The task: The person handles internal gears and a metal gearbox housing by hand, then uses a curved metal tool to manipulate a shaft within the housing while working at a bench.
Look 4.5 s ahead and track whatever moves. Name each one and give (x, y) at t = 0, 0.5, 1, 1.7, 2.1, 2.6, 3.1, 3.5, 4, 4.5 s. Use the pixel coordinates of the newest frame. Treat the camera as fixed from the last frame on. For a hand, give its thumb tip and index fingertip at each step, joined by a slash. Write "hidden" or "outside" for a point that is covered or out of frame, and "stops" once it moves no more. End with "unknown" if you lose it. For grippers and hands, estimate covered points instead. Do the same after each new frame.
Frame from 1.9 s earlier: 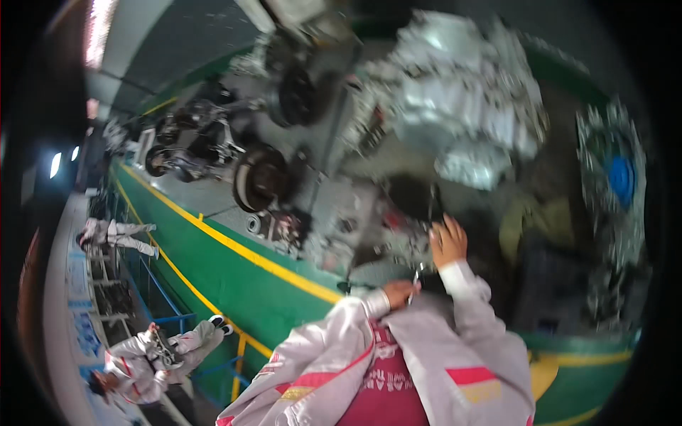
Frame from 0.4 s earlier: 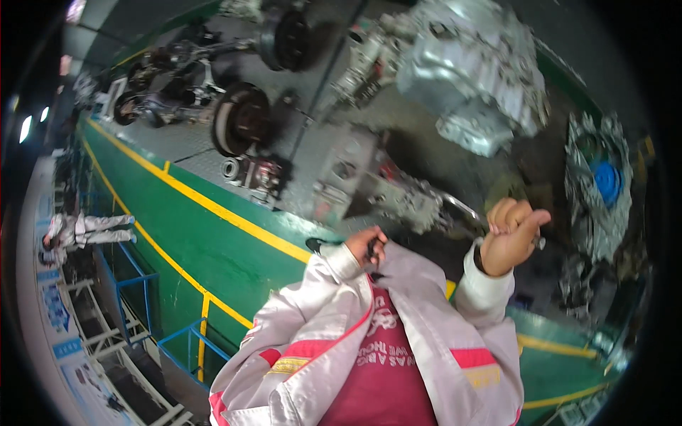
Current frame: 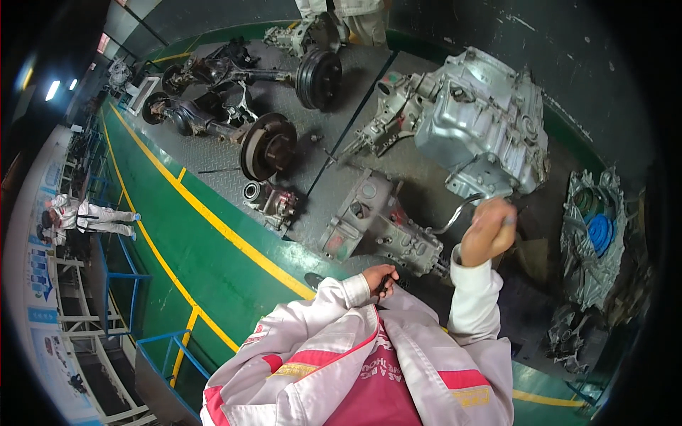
curved metal speed wrench: (469, 202) (448, 228) (462, 242) (448, 239) (502, 239) (537, 301) (525, 330) (523, 342) (526, 299) (464, 196)
bunch of dark bolts: (384, 282) (383, 272) (392, 287) (401, 264) (420, 272) (441, 279) (459, 286) (476, 282) hidden hidden
left hand: (391, 265)/(394, 276) (391, 256)/(395, 266) (402, 274)/(400, 284) (413, 265)/(414, 262) (408, 220)/(412, 212) (414, 236)/(411, 228) (468, 280)/(468, 277) (476, 277)/(470, 278) (415, 285)/(414, 292) (339, 235)/(377, 235)
right hand: (495, 211)/(487, 219) (487, 231)/(482, 253) (527, 222)/(512, 231) (499, 237)/(493, 251) (548, 240)/(537, 255) (563, 341)/(548, 357) (544, 365)/(528, 377) (540, 372)/(526, 384) (568, 346)/(545, 362) (557, 227)/(520, 239)

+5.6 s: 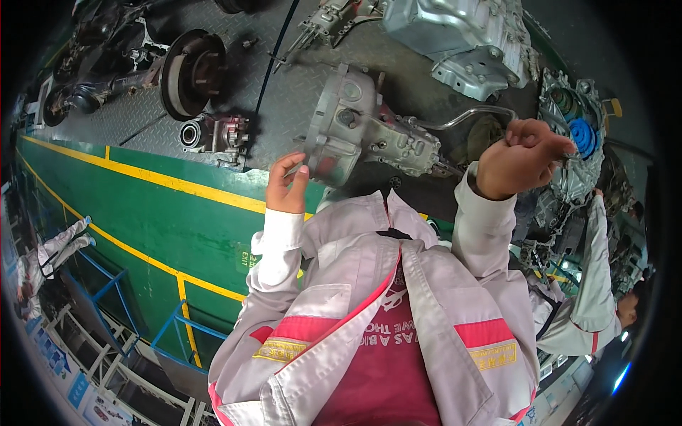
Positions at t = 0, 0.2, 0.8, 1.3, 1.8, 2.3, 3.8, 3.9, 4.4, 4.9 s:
curved metal speed wrench: (480, 110) (475, 106) (464, 109) (469, 138) (482, 115) (492, 141) (481, 146) (473, 112) (496, 112) (499, 148)
left hand: (304, 170)/(301, 158) (311, 173)/(303, 157) (319, 171)/(307, 153) (322, 166)/(314, 150) (320, 165)/(314, 145) (315, 169)/(306, 150) (317, 166)/(309, 149) (318, 164)/(311, 147) (314, 169)/(307, 149) (340, 181)/(332, 161)
right hand: (570, 149)/(525, 144) (563, 134)/(522, 130) (537, 85)/(518, 100) (551, 96)/(536, 117) (538, 125)/(526, 139) (548, 102)/(535, 122) (525, 110)/(521, 134) (532, 116)/(524, 136) (525, 115)/(525, 131) (536, 119)/(527, 135)

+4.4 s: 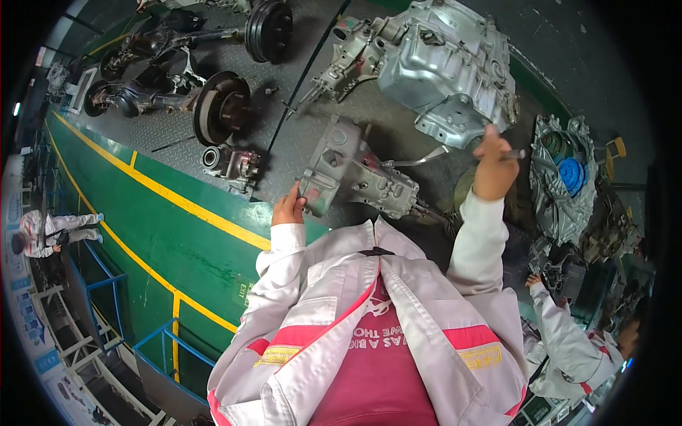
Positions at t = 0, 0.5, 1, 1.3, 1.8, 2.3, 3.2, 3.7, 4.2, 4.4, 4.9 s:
curved metal speed wrench: (448, 148) (454, 181) (442, 213) (451, 187) (473, 207) (491, 226) (452, 174) (386, 122) (357, 118) (354, 117) (345, 112)
single dark bolt: hidden hidden hidden hidden hidden hidden (328, 218) (272, 196) (264, 190) (265, 188) (266, 197)
left hand: (304, 202)/(300, 185) (321, 210)/(314, 192) (394, 149)/(389, 148) (397, 158)/(386, 161) (388, 156)/(384, 158) (368, 185)/(371, 173) (340, 210)/(344, 218) (281, 185)/(286, 189) (274, 179)/(278, 184) (274, 177)/(280, 182) (275, 187)/(280, 191)
right hand: (475, 147)/(477, 162) (489, 150)/(482, 166) (479, 184)/(481, 197) (515, 194)/(500, 200) (556, 263)/(544, 262) (558, 253)/(538, 249) (548, 174)/(511, 168) (466, 76)/(436, 94) (428, 66)/(407, 92) (417, 69)/(398, 93) (333, 87)/(347, 103)

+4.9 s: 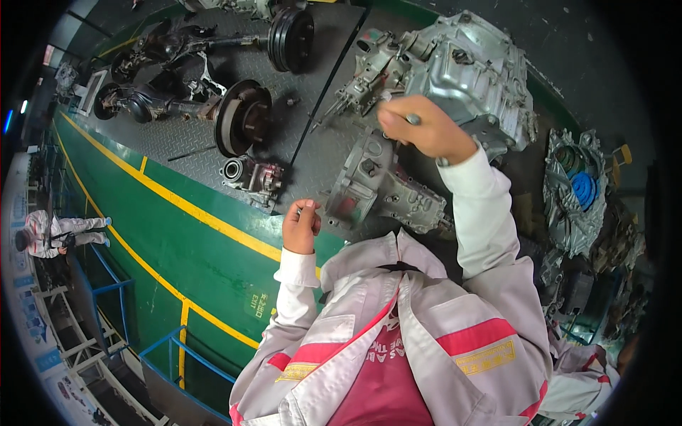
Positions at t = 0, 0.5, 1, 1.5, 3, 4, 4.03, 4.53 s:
curved metal speed wrench: (401, 133) (446, 135) (454, 121) hidden (507, 234) (519, 268) (519, 268) (526, 270)
single dark bolt: (299, 212) (329, 190) hidden hidden hidden hidden hidden hidden
left hand: (310, 202)/(315, 206) (335, 182)/(337, 193) (324, 194)/(332, 208) (321, 195)/(330, 208) (377, 137)/(375, 127) (362, 134)/(361, 130) (363, 134)/(362, 130) (396, 133)/(393, 127)
right hand: (392, 107)/(401, 123) (492, 106)/(478, 116) (518, 122)/(500, 132) (402, 167)/(402, 170) (567, 270)/(546, 279) (556, 298)/(537, 305) (555, 298)/(537, 305) (558, 303)/(539, 310)

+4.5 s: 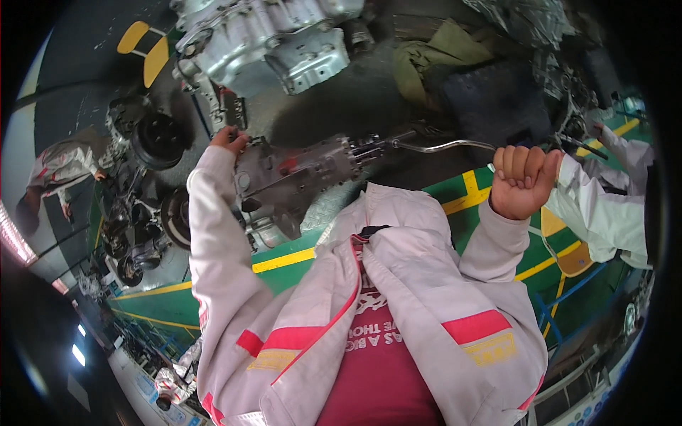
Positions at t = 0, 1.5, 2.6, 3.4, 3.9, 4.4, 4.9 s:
curved metal speed wrench: (469, 144) (450, 180) (300, 217) (334, 230) (392, 211) (399, 189) (370, 119)
left hand: (249, 139)/(247, 135) (362, 200)/(362, 195) (317, 229)/(321, 222) (328, 220)/(331, 213) (335, 216)/(337, 209) (344, 210)/(345, 206) (357, 190)/(354, 185)
right hand: (558, 154)/(532, 184) (579, 207)/(533, 210) (303, 178)/(308, 183) (362, 165)/(356, 166) (473, 135)/(461, 159) (480, 118)/(458, 145) (507, 113)/(480, 138)

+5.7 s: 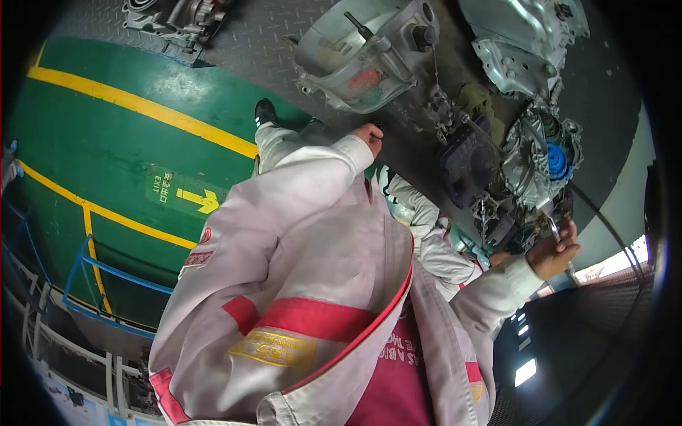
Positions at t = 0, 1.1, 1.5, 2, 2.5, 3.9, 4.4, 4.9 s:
curved metal speed wrench: (522, 176) (528, 167) (530, 171) (527, 181) (492, 211) (519, 239) (510, 243) (528, 224)
left hand: (377, 141)/(379, 137) (377, 146)/(379, 141) (380, 150)/(381, 145) (380, 150)/(381, 145) (382, 154)/(384, 148) (457, 78)/(433, 92) (453, 80)/(426, 93) (443, 79)/(419, 88)
right hand: (581, 244)/(566, 235) (559, 252)/(548, 254) (555, 255)/(545, 249) (543, 258)/(528, 258) (528, 265)/(530, 251) (529, 249)/(521, 253) stops

